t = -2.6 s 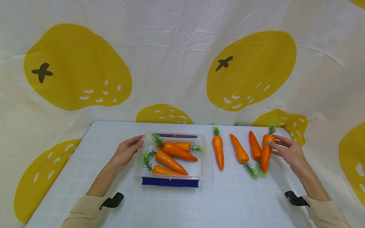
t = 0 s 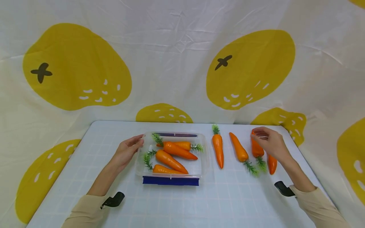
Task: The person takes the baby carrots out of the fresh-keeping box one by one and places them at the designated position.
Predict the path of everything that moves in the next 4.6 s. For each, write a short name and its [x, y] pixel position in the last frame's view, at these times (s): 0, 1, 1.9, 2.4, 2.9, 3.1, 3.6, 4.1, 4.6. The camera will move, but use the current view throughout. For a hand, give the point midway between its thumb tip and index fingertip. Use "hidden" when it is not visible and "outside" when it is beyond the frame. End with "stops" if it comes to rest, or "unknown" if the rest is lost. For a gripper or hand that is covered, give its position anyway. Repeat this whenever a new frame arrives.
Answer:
orange toy carrot with green leaves: [178, 150] [178, 150] [178, 150] [178, 150] [178, 151] [181, 153] [182, 150] [188, 143] [199, 141]
right hand: [253, 134] [209, 134] [177, 144] [168, 149] [167, 151] [167, 151] [170, 147] [180, 136] [195, 131]

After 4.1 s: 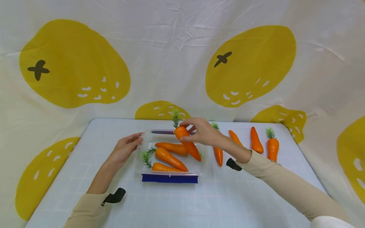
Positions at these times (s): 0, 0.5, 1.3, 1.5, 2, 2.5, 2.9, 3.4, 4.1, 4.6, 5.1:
orange toy carrot with green leaves: [186, 141] [198, 139] [220, 152] [222, 160] [225, 179] [229, 189] stops
right hand: [179, 135] [194, 129] [220, 141] [222, 150] [222, 167] [222, 177] [222, 178] [224, 169] [208, 150] [198, 144] [186, 144]

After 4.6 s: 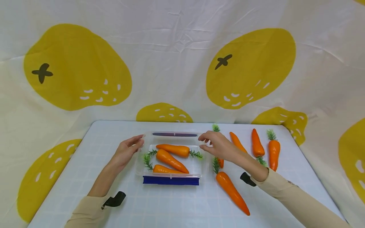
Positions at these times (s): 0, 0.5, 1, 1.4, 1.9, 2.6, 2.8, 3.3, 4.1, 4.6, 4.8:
orange toy carrot with green leaves: [175, 149] [175, 149] [175, 149] [174, 150] [175, 150] [181, 143] [184, 141] [196, 138] [219, 140] [231, 152] [233, 157]
right hand: [199, 146] [187, 146] [179, 151] [177, 153] [177, 153] [183, 148] [187, 147] [199, 144] [223, 148] [235, 160] [238, 164]

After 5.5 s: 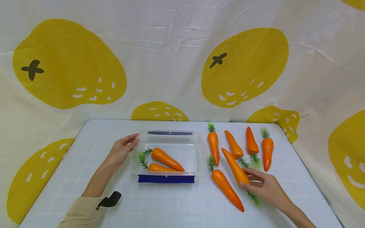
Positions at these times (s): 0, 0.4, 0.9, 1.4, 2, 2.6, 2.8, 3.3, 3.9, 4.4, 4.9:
orange toy carrot with green leaves: [237, 170] [236, 176] [235, 179] stops
right hand: [241, 178] [240, 183] [240, 187] [238, 174] [228, 160] [216, 148] [210, 145] [196, 141] [179, 143] [165, 148] [157, 152]

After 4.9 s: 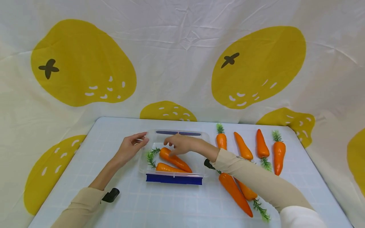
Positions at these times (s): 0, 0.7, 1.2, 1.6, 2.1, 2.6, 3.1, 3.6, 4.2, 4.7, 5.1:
orange toy carrot with green leaves: [174, 160] [174, 161] [177, 154] [182, 149] [195, 146] [213, 145] [230, 151] [250, 159] [265, 176] [267, 186] [266, 188]
orange toy carrot with green leaves: [170, 169] [170, 169] [170, 169] [178, 160] [177, 163] stops
right hand: [165, 152] [161, 156] [165, 149] [171, 143] [185, 138] [204, 136] [221, 139] [242, 147] [256, 162] [256, 173] [253, 177]

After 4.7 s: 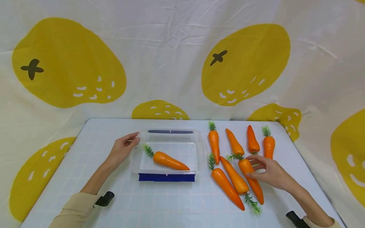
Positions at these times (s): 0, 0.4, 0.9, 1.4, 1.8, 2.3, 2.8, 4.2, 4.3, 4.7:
orange toy carrot with green leaves: [252, 179] [251, 181] [247, 182] [246, 186] stops
right hand: [247, 168] [244, 172] [244, 169] [241, 159] [235, 148] [212, 140] [192, 138] [156, 155] [156, 157] [156, 162]

